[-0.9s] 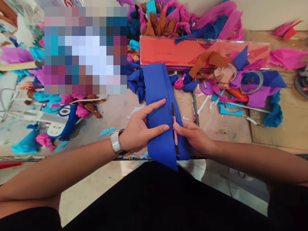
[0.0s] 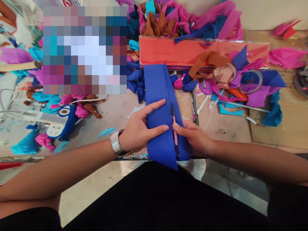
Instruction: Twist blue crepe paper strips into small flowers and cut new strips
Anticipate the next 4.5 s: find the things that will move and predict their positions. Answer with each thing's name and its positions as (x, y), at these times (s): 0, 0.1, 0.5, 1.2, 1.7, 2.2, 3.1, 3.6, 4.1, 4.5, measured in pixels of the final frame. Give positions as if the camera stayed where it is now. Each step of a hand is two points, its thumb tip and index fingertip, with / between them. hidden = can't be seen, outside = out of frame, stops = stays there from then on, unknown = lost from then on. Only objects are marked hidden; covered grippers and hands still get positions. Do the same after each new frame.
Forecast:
left hand: (171, 129)/(167, 100) (171, 130)/(167, 101) (171, 131)/(167, 102) (170, 132)/(167, 102) (164, 117)/(162, 93) (167, 124)/(164, 99) (167, 125)/(163, 98) stops
right hand: (171, 124)/(168, 125) (172, 123)/(170, 126) (172, 120)/(172, 125) (172, 121)/(170, 124) (171, 127)/(172, 131) (172, 128)/(168, 130) (171, 129)/(169, 133) (171, 129)/(166, 129) (171, 127)/(165, 126) (170, 127)/(168, 128)

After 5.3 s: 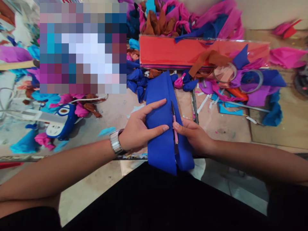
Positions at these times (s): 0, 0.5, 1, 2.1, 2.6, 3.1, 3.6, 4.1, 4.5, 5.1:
left hand: (169, 130)/(167, 101) (170, 130)/(167, 101) (165, 117)/(163, 96) (170, 130)/(166, 99) (171, 130)/(166, 99) (171, 130)/(165, 99) (170, 128)/(164, 98) (170, 128)/(165, 98) (170, 130)/(166, 99) (171, 132)/(166, 101)
right hand: (172, 123)/(169, 124) (172, 124)/(168, 124) (171, 128)/(170, 131) (170, 125)/(165, 124) (170, 125)/(164, 123) (170, 126)/(163, 123) (170, 126)/(167, 127) (170, 126)/(163, 123) (170, 125)/(165, 122) (171, 123)/(164, 119)

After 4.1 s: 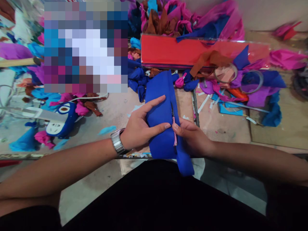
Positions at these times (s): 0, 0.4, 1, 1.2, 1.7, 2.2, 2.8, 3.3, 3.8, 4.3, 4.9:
left hand: (171, 127)/(166, 97) (171, 129)/(167, 98) (172, 131)/(168, 100) (172, 131)/(168, 100) (172, 130)/(168, 98) (167, 120)/(165, 95) (170, 127)/(167, 97) (170, 127)/(167, 97) (171, 127)/(167, 97) (172, 133)/(170, 99) (170, 129)/(168, 99)
right hand: (171, 125)/(164, 123) (172, 124)/(165, 121) (172, 122)/(165, 119) (171, 122)/(164, 117) (172, 123)/(167, 122) (171, 127)/(165, 124) (172, 124)/(164, 121) (171, 124)/(163, 120) (172, 124)/(165, 121) (173, 122)/(165, 115) (172, 123)/(166, 120)

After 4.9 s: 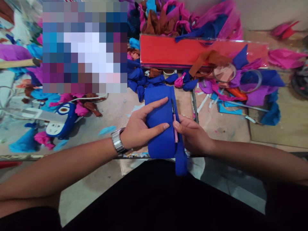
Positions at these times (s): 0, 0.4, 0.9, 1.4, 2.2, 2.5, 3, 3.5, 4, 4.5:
pink-handled scissors: (175, 121) (176, 120) (177, 116) (176, 117) (176, 118) (176, 118) (177, 115) stops
left hand: (169, 128)/(168, 99) (170, 130)/(168, 99) (172, 135)/(170, 102) (172, 135)/(171, 102) (171, 133)/(169, 101) (171, 134)/(170, 101) (172, 136)/(171, 103) (172, 137)/(173, 104) (172, 137)/(172, 104) (171, 134)/(170, 102)
right hand: (172, 122)/(165, 120) (173, 121)/(168, 121) (173, 118)/(167, 114) (172, 117)/(164, 112) (172, 119)/(169, 118) (171, 119)/(166, 115) (173, 116)/(168, 112) (174, 114)/(167, 112) (174, 114)/(167, 111) (174, 116)/(172, 118)

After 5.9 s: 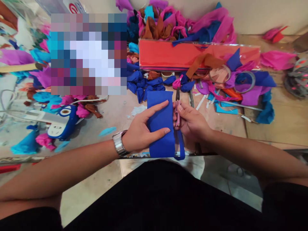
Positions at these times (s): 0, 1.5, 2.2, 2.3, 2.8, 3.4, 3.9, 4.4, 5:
wide blue crepe paper strip: (161, 122) (154, 130) (166, 107) (165, 107) (142, 112) (120, 119) (138, 115) (130, 118) (125, 118)
pink-handled scissors: (178, 109) hidden hidden hidden hidden (203, 95) stops
thin blue crepe paper offcut: (181, 144) (187, 93) hidden hidden hidden hidden hidden hidden hidden
left hand: (170, 133)/(169, 102) (158, 123)/(168, 100) (156, 135)/(161, 123) (141, 125)/(147, 120) (103, 109)/(108, 112) (174, 143)/(170, 121) (172, 143)/(172, 126) (160, 116)/(160, 116) (162, 119)/(161, 119)
right hand: (176, 105)/(174, 108) (191, 94)/(189, 89) (219, 55)/(221, 65) (213, 64)/(216, 70) (170, 109)/(176, 113) (170, 113)/(179, 117) (171, 112)/(166, 108) (168, 119)/(163, 112) (165, 114)/(166, 116)

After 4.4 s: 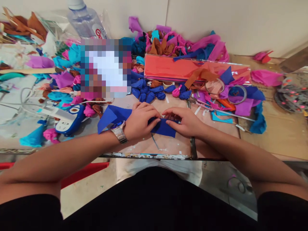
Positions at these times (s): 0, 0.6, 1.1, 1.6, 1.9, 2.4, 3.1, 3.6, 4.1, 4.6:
wide blue crepe paper strip: (132, 119) (128, 118) (126, 119) (121, 121) (122, 121) (125, 121) (154, 122) (145, 103) (150, 113) (152, 126)
left hand: (160, 119)/(160, 119) (161, 122)/(160, 122) (162, 123)/(160, 121) (164, 125)/(159, 127) (164, 125)/(161, 126) (164, 124)/(166, 111) (159, 121)/(163, 106) (133, 87)/(143, 81) (149, 122)/(151, 98) (135, 123)/(143, 128)
right hand: (167, 122)/(162, 116) (164, 118)/(165, 119) (164, 120)/(163, 120) (160, 125)/(161, 124) (166, 113)/(168, 117) (170, 118)/(169, 116) (180, 147)/(177, 149) (179, 127)/(178, 133) (181, 127)/(181, 134) (183, 128)/(182, 135)

